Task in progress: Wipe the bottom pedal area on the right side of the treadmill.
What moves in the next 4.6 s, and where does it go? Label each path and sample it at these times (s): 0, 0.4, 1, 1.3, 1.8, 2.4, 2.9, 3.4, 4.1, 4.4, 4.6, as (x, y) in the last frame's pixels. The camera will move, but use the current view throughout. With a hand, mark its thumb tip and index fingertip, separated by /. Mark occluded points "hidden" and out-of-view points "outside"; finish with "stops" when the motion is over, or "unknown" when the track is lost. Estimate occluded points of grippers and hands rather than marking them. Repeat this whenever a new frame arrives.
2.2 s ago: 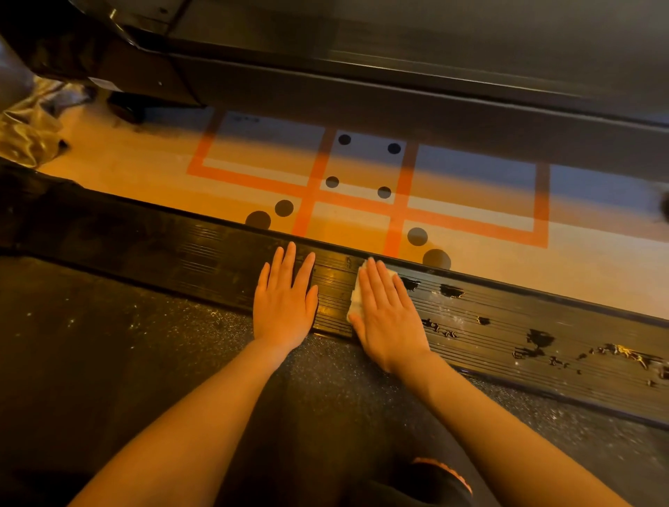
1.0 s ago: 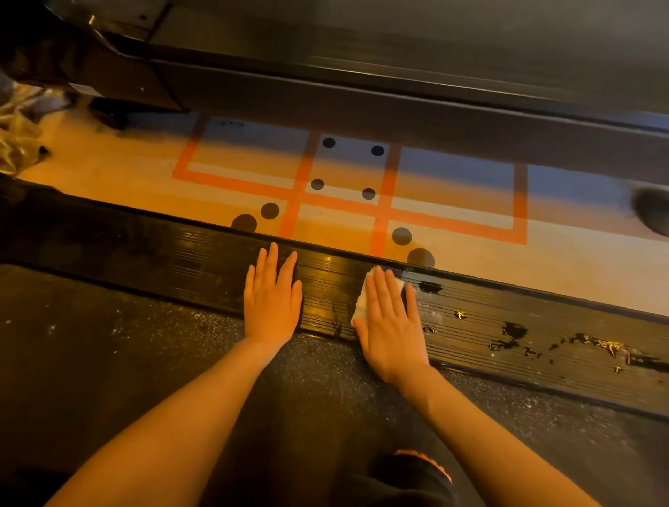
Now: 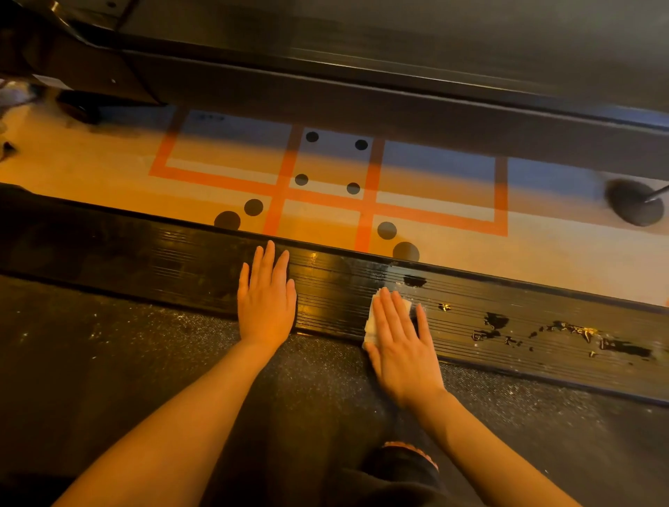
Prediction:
white cleaning wipe: (380, 317) (380, 282) (378, 274) (417, 280) (406, 323) (408, 322) (428, 284) (440, 319) (442, 306) stops
left hand: (289, 279)/(280, 252) (322, 281)/(319, 253) (342, 289)/(337, 256) (342, 288)/(338, 257) (341, 290)/(337, 258) (341, 290)/(337, 259) (341, 289)/(338, 258) (380, 296)/(377, 263) stops
right hand: (368, 340)/(378, 302) (367, 296)/(383, 260) (365, 279)/(377, 250) (405, 286)/(418, 258) (392, 342)/(405, 302) (396, 344)/(408, 304) (416, 293)/(435, 257) (420, 335)/(437, 299) (452, 307)/(457, 293) (454, 296)/(460, 280) (455, 293)/(458, 276)

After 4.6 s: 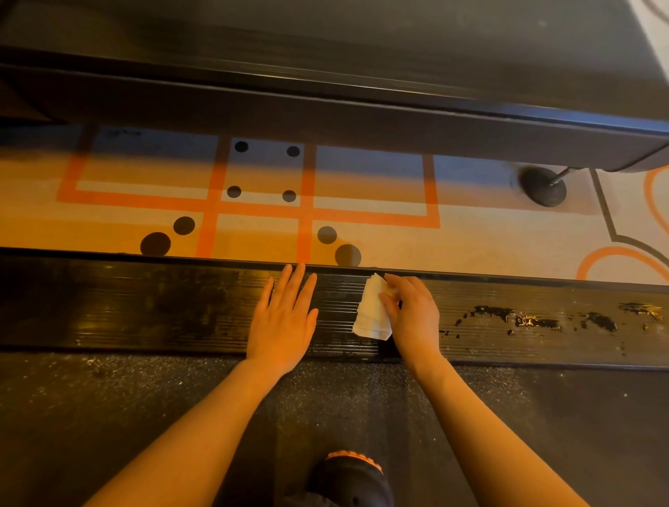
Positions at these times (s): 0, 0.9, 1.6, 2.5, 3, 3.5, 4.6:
white cleaning wipe: (374, 307) (375, 310) (365, 283) (367, 286) (369, 291) (365, 294) (376, 291)
left hand: (313, 309)/(305, 271) (312, 309)/(303, 274) (312, 307)/(304, 275) (313, 309)/(305, 275) (313, 309)/(305, 274) (313, 309)/(305, 275) (349, 301)/(347, 303)
right hand: (384, 293)/(387, 276) (377, 281)/(381, 269) (386, 277)/(387, 277) (387, 287)/(393, 285) (388, 281)/(389, 256) (372, 303)/(373, 279) (402, 279)/(395, 264)

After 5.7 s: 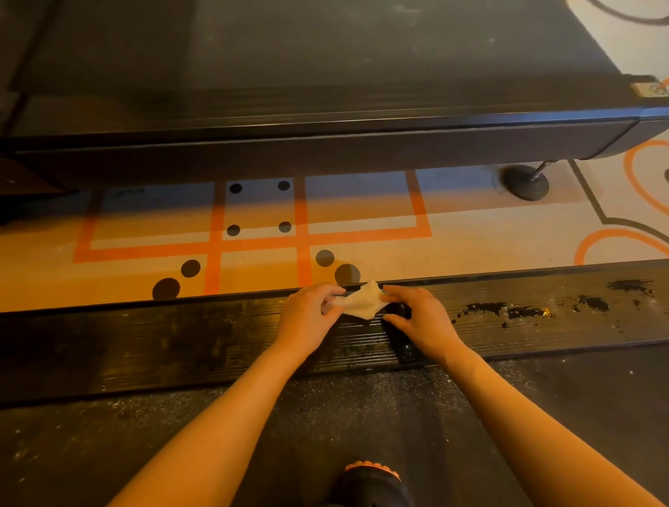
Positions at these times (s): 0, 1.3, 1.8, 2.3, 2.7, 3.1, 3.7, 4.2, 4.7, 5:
white cleaning wipe: (363, 301) (352, 291) (331, 298) (341, 316) (332, 317) (342, 302) (344, 302) (355, 307) (359, 312) (362, 317)
left hand: (342, 300)/(344, 286) (336, 282)/(335, 281) (327, 277)/(325, 273) (329, 290)/(325, 287) (313, 300)/(313, 291) (309, 309)/(308, 291) (311, 311)/(308, 291) (339, 291)/(335, 291) (341, 300)/(338, 278) (331, 301)/(329, 284)
right hand: (386, 315)/(385, 284) (385, 294)/(383, 275) (351, 300)/(355, 297) (360, 312)/(367, 293) (348, 331)/(348, 326) (355, 324)/(349, 295) (345, 321)/(339, 300) (355, 326)/(360, 297) (358, 328)/(360, 308) (359, 309)/(367, 314)

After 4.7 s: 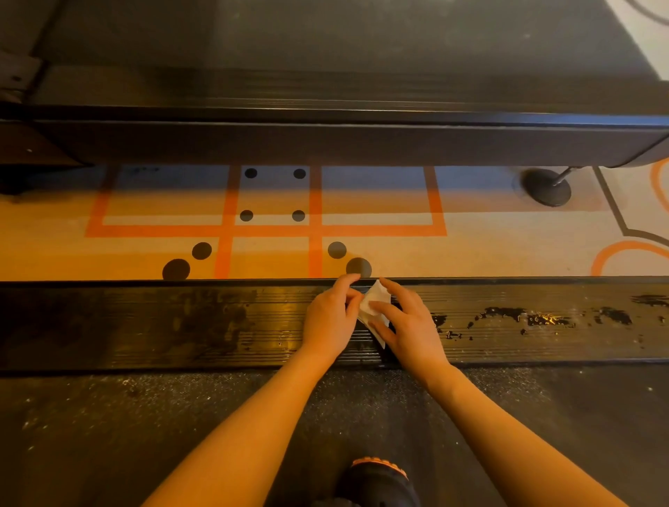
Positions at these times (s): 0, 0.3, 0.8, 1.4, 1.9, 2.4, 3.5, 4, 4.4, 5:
white cleaning wipe: (375, 307) (377, 312) (381, 306) (394, 323) (397, 341) (383, 297) (427, 312) (436, 334) (443, 333) (467, 322)
left hand: (357, 294)/(356, 272) (348, 295)/(346, 276) (341, 303)/(341, 285) (343, 315)/(345, 281) (343, 320)/(346, 284) (346, 317)/(346, 282) (353, 312)/(347, 280) (359, 307)/(349, 278) (359, 307)/(351, 278) (380, 306)/(378, 276)
right hand: (372, 324)/(375, 303) (375, 305)/(382, 310) (378, 337)/(373, 304) (382, 341)/(389, 308) (389, 359)/(396, 325) (379, 309)/(379, 276) (424, 334)/(416, 300) (432, 362)/(425, 325) (434, 356)/(435, 321) (458, 337)/(452, 301)

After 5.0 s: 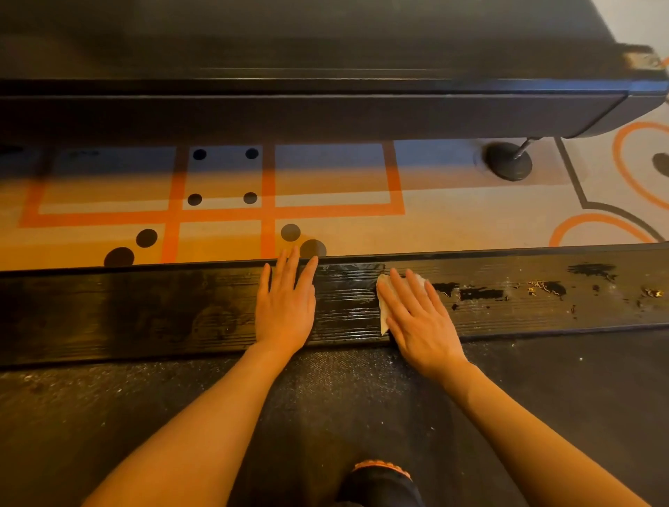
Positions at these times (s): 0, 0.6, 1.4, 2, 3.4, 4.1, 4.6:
white cleaning wipe: (396, 299) (408, 317) (422, 319) (390, 269) (408, 301) (434, 317) (454, 292)
left hand: (309, 286)/(308, 256) (330, 281)/(322, 251) (331, 282)/(322, 252) (331, 282)/(322, 249) (330, 284)/(321, 254) (330, 283)/(323, 253) (397, 301)/(398, 266)
right hand: (387, 315)/(383, 278) (390, 336)/(393, 296) (403, 338)/(409, 298) (366, 274)/(376, 242) (390, 319)/(396, 280) (414, 337)/(421, 296) (436, 309)/(439, 271)

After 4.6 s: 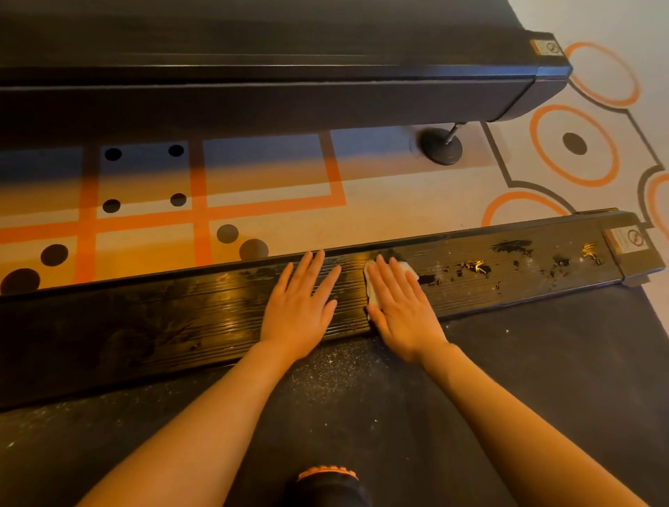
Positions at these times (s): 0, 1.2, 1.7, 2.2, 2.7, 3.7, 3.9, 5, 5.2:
white cleaning wipe: (385, 283) (418, 252) (424, 291) (441, 291) (417, 271) (406, 270) (406, 270) (421, 265) (426, 264)
left hand: (333, 298)/(332, 261) (336, 296)/(334, 258) (331, 301)/(330, 266) (330, 300)/(330, 266) (329, 301)/(328, 266) (353, 282)/(345, 246) (361, 293)/(356, 256) (380, 287)/(362, 255) (385, 291)/(366, 261)
right hand: (370, 302)/(372, 262) (400, 265)/(404, 230) (401, 309)/(410, 271) (419, 309)/(428, 272) (398, 287)/(405, 249) (418, 332)/(435, 292) (413, 316)/(428, 279) (414, 281)/(415, 242) (420, 278)/(419, 239)

